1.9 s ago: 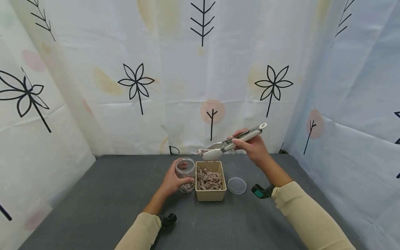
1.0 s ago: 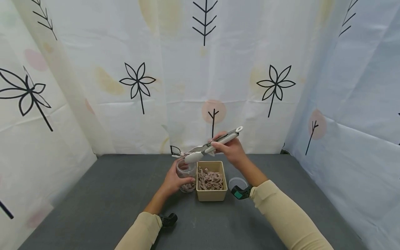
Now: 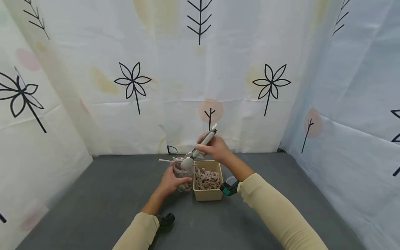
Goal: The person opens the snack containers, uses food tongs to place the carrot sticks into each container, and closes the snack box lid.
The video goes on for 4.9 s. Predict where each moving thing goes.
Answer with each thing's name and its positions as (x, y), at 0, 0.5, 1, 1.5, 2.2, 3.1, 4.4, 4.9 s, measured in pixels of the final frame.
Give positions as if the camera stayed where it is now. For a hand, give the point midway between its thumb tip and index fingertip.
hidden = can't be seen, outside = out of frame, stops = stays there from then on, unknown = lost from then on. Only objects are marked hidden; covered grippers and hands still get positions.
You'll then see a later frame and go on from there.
white and steel food tongs: (199, 147) (195, 152) (201, 144) (196, 147) (211, 143) (221, 146) (224, 170) (223, 169)
right hand: (195, 146) (191, 151) (198, 142) (193, 149) (209, 144) (218, 145) (222, 167) (222, 165)

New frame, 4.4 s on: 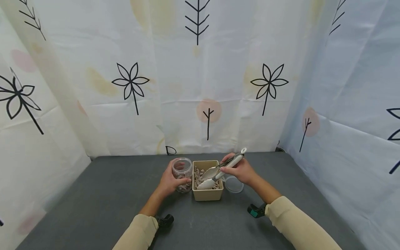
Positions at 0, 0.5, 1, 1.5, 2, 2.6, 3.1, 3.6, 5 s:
white and steel food tongs: (223, 169) (222, 169) (223, 163) (226, 145) (210, 141) (215, 143) (223, 158) (220, 165) (221, 166)
bunch of pale purple snack sticks: hidden (204, 179) (204, 173) (203, 153) (185, 149) hidden hidden hidden hidden
right hand: (221, 167) (221, 165) (222, 159) (226, 141) (211, 135) (216, 138) (223, 153) (219, 161) (219, 162)

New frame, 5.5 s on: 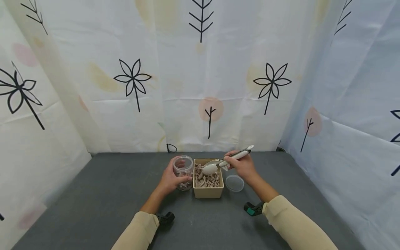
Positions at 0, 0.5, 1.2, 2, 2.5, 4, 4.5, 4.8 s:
white and steel food tongs: (225, 162) (230, 148) (213, 142) (209, 148) (222, 147) (219, 164) stops
bunch of pale purple snack sticks: (205, 167) (204, 154) (184, 150) (182, 158) hidden hidden hidden hidden
right hand: (224, 158) (229, 144) (212, 138) (209, 145) (222, 143) (218, 160) (219, 161) (217, 164)

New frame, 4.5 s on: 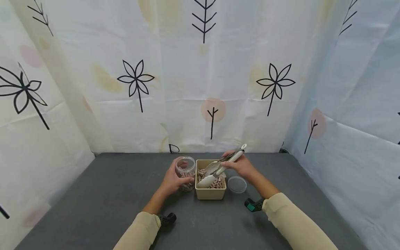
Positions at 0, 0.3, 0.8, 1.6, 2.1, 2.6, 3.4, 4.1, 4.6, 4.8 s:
white and steel food tongs: (223, 166) (222, 168) (222, 167) (231, 158) (226, 146) (209, 147) (208, 147) (216, 146) (229, 151) (228, 158)
bunch of pale purple snack sticks: hidden hidden (205, 173) (208, 163) (200, 151) (184, 155) (182, 159) hidden hidden hidden
right hand: (221, 162) (219, 165) (222, 163) (229, 153) (224, 141) (208, 142) (208, 143) (216, 141) (228, 147) (227, 153)

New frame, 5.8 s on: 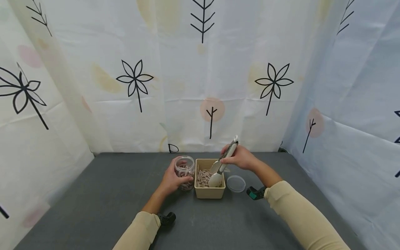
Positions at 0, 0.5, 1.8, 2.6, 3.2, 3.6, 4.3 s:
white and steel food tongs: (224, 161) (226, 161) (219, 140) (208, 145) (216, 144) (228, 153) (223, 167)
bunch of pale purple snack sticks: hidden (211, 174) (197, 146) (186, 152) hidden hidden hidden
right hand: (220, 159) (223, 158) (218, 135) (206, 141) (217, 140) (228, 150) (222, 165)

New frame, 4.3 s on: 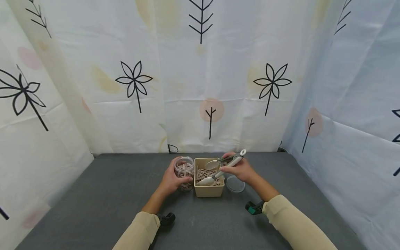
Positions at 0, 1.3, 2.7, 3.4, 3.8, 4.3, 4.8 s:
white and steel food tongs: (223, 167) (220, 166) (223, 157) (214, 144) (205, 149) (216, 148) (225, 154)
bunch of pale purple snack sticks: hidden (207, 174) (204, 162) (189, 149) (183, 156) hidden hidden
right hand: (221, 165) (218, 163) (223, 153) (212, 141) (204, 146) (216, 143) (223, 150)

